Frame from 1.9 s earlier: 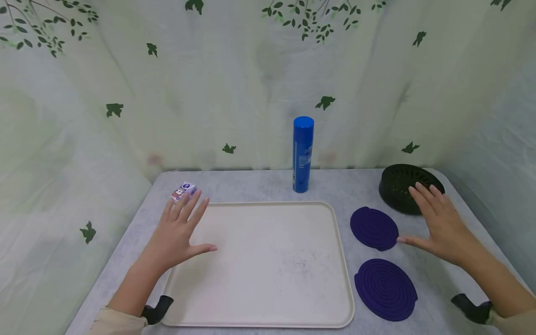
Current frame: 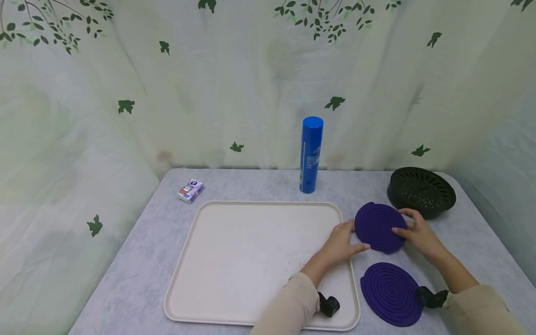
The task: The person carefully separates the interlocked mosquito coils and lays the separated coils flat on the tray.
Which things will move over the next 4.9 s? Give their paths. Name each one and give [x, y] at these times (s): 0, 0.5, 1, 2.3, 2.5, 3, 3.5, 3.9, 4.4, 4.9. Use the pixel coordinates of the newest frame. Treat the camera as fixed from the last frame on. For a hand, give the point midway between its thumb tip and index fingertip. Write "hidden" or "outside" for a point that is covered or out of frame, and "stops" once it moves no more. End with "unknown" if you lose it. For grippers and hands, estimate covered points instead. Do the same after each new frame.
small purple spiral mosquito coil: [380, 227] [361, 215] [333, 226] [317, 225] [299, 217] [247, 216] [239, 231] [238, 230] stops
small purple spiral mosquito coil: [381, 228] [362, 216] [333, 227] [323, 232] [328, 225] [320, 226] [311, 231] [309, 231] [305, 233] [303, 231]
left hand: [354, 232] [329, 210] [301, 220] [286, 216] [269, 210] [217, 212] [212, 224] [217, 230] [217, 235] [237, 231]
right hand: [387, 219] [374, 208] [348, 222] [336, 221] [341, 217] [331, 218] [319, 224] [316, 230] [313, 236] [332, 232]

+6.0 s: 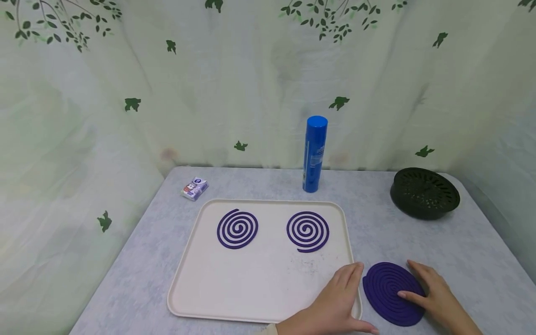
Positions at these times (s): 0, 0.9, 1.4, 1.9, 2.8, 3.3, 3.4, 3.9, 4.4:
large purple spiral mosquito coil: [394, 293] [392, 288] [375, 254] [344, 241] [328, 244] [326, 245] [325, 245] [316, 248] [259, 253]
large purple spiral mosquito coil: [394, 294] [393, 289] [376, 255] [345, 242] [331, 246] [329, 247] [329, 248] [327, 251] [332, 260]
left hand: [362, 296] [365, 292] [342, 255] [314, 232] [299, 230] [296, 232] [296, 231] [284, 232] [228, 240]
right hand: [394, 276] [397, 267] [390, 242] [366, 235] [348, 239] [344, 237] [343, 237] [342, 238] [346, 248]

